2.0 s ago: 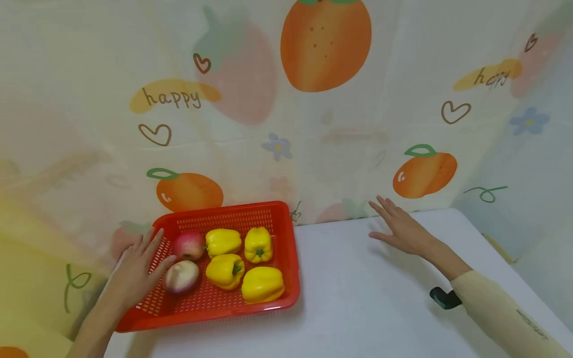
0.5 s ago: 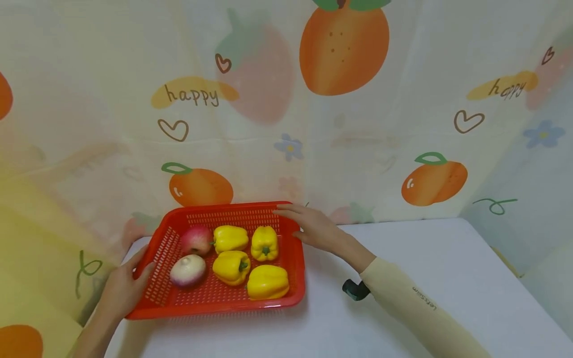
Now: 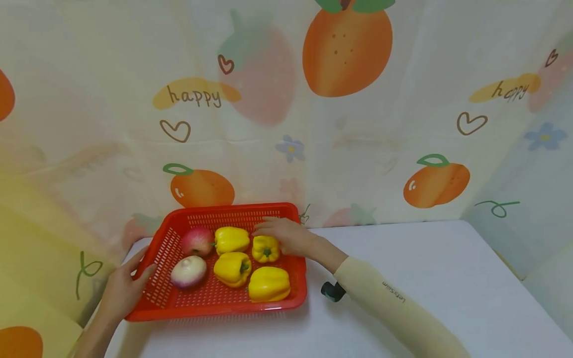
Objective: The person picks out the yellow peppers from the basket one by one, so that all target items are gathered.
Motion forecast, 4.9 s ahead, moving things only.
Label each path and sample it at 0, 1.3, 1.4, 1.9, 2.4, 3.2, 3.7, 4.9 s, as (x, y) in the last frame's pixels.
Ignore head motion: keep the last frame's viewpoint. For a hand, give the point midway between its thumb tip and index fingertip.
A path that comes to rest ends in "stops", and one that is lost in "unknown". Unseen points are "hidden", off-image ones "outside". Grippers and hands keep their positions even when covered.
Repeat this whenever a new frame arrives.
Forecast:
yellow bell pepper: (266, 248) (258, 242) (259, 243) (285, 217) (318, 213) (329, 229) hidden (329, 230)
right hand: (261, 240) (252, 244) (252, 243) (281, 217) (314, 212) (326, 223) unknown

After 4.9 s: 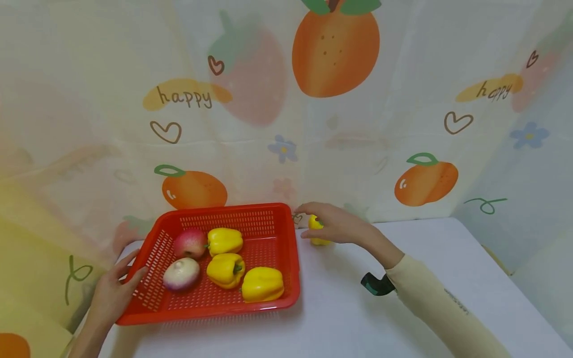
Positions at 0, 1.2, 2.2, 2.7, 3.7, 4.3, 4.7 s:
yellow bell pepper: (262, 284) (258, 287) (258, 285) (257, 274) (296, 231) (337, 217) (353, 217)
right hand: (292, 224) (236, 293) (241, 286) (247, 273) (287, 232) (331, 216) (347, 215)

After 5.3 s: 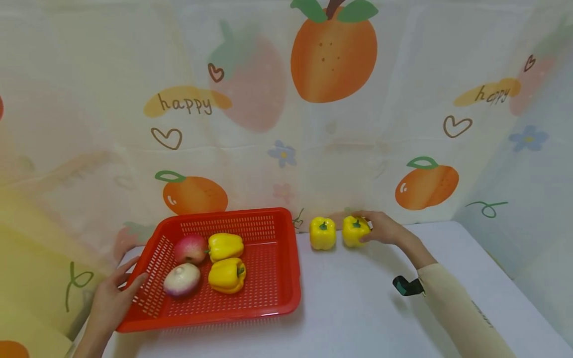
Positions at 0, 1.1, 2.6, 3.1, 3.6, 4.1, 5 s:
right hand: (350, 226) (343, 215) (249, 249) (230, 257) (224, 264) (223, 272) (221, 273)

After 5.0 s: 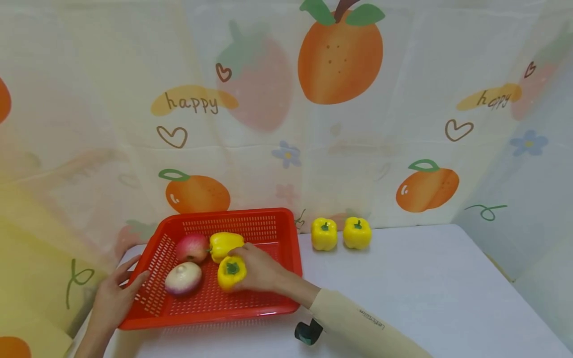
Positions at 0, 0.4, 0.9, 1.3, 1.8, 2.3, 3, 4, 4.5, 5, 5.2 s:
yellow bell pepper: (232, 273) (247, 263) (294, 235) (323, 220) (358, 219) (389, 217) (385, 232) stops
right hand: (224, 272) (238, 262) (287, 234) (318, 217) (353, 214) (381, 213) (377, 227) (354, 195) (306, 204) (267, 219) (251, 223)

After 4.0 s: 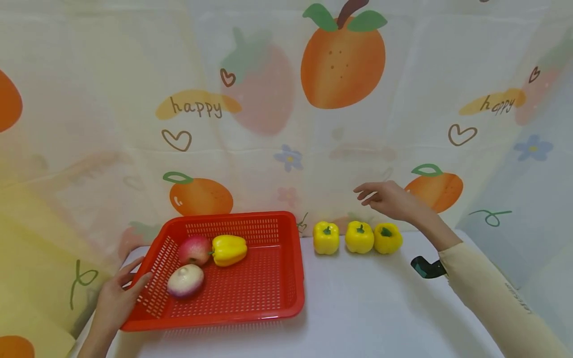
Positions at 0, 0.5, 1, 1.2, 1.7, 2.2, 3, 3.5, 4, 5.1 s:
yellow bell pepper: (229, 250) (229, 250) (229, 250) (229, 250) (229, 250) (224, 253) (223, 252) (227, 246) (252, 227) (323, 207)
right hand: (356, 199) (308, 207) (269, 222) (253, 226) (229, 243) (208, 251) (218, 248) (223, 244) (246, 226) (315, 207)

